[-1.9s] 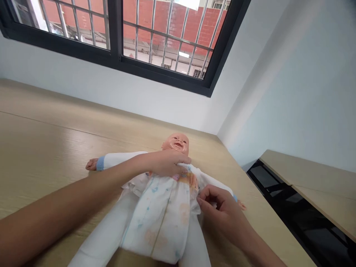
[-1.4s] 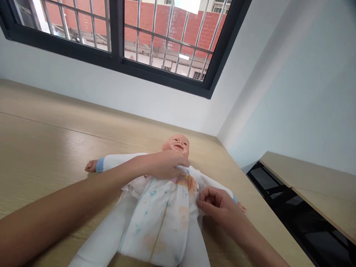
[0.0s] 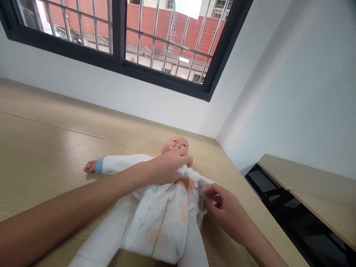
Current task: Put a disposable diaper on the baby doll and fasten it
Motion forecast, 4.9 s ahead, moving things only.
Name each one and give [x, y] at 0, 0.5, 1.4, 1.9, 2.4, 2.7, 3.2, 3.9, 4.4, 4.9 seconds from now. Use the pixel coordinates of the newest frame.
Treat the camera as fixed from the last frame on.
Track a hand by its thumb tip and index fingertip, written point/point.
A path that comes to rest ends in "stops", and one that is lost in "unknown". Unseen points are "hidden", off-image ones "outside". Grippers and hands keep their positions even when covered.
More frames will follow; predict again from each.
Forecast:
white patterned disposable diaper: [160, 217] [159, 221] [152, 231] [149, 233] [153, 229] [153, 230] [155, 222] [157, 219] [157, 214] [158, 214]
right hand: [209, 205]/[208, 200] [209, 213]/[212, 209] [202, 208]/[209, 209] [208, 210]/[214, 209] [207, 195]/[212, 204] [206, 193]/[210, 202] [185, 189]/[184, 193] [182, 183]/[190, 191] [189, 174]/[190, 180] [188, 184]/[180, 184]

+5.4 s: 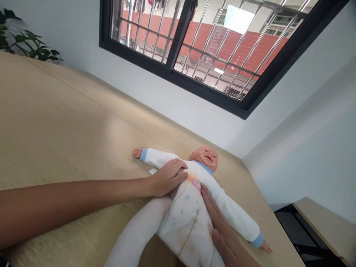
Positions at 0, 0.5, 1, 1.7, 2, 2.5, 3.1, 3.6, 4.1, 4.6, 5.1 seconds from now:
white patterned disposable diaper: [188, 219] [189, 221] [189, 225] [188, 225] [188, 225] [189, 224] [195, 229] [195, 223] [193, 221] [192, 217] [188, 215]
left hand: [187, 173]/[188, 173] [168, 197]/[173, 203] [166, 210]/[183, 200] [168, 232]/[187, 202] [180, 199]/[182, 191] [180, 190]/[178, 195] [183, 216]/[181, 208] [190, 183]/[184, 186] [197, 187]/[185, 181] [199, 184]/[185, 179] [193, 185]/[185, 180]
right hand: [208, 230]/[204, 194] [201, 186]/[204, 204] [194, 184]/[198, 199] [192, 186]/[197, 198] [192, 187]/[198, 198] [192, 187]/[198, 199] [199, 182]/[204, 197] [204, 182]/[204, 189] [222, 168]/[225, 182] [227, 168]/[226, 177] [220, 186]/[224, 195]

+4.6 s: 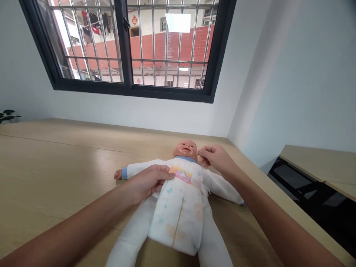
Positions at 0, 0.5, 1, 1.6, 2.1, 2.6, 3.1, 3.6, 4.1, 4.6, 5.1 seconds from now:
left hand: [176, 176]/[166, 177] [174, 179]/[168, 178] [173, 177]/[172, 169] [173, 177]/[178, 169] [168, 171]/[169, 173] [176, 186]/[167, 190] [171, 180]/[168, 178] [165, 180]/[158, 183] [148, 185]/[145, 181] [151, 192]/[151, 189] [152, 187]/[153, 183]
right hand: [198, 152]/[201, 160] [200, 170]/[206, 175] [202, 167]/[210, 173] [185, 173]/[181, 165] [184, 168]/[183, 164] [183, 169]/[181, 164] [183, 170]/[179, 165] [182, 181]/[169, 185] [180, 180]/[166, 183] [179, 180]/[168, 183] [161, 175]/[150, 183]

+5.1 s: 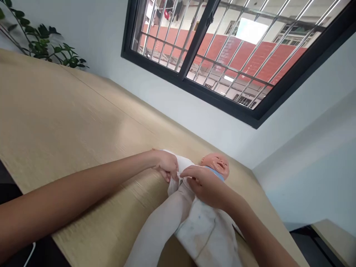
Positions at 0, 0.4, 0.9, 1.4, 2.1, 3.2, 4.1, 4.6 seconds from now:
white patterned disposable diaper: [205, 226] [205, 225] [211, 216] [205, 224] [206, 232] [206, 237] [210, 233] [216, 230]
left hand: [177, 183]/[177, 179] [173, 177]/[171, 175] [194, 173]/[188, 172] [202, 179]/[193, 176] [206, 188]/[201, 193] [209, 212]/[207, 184] [184, 232]/[175, 210] [207, 255]/[211, 226]
right hand: [193, 179]/[180, 180] [193, 186]/[178, 193] [214, 170]/[203, 172] [203, 196]/[198, 199] [198, 188]/[204, 194] [214, 198]/[228, 202] [225, 198]/[232, 207] [229, 252]/[224, 238]

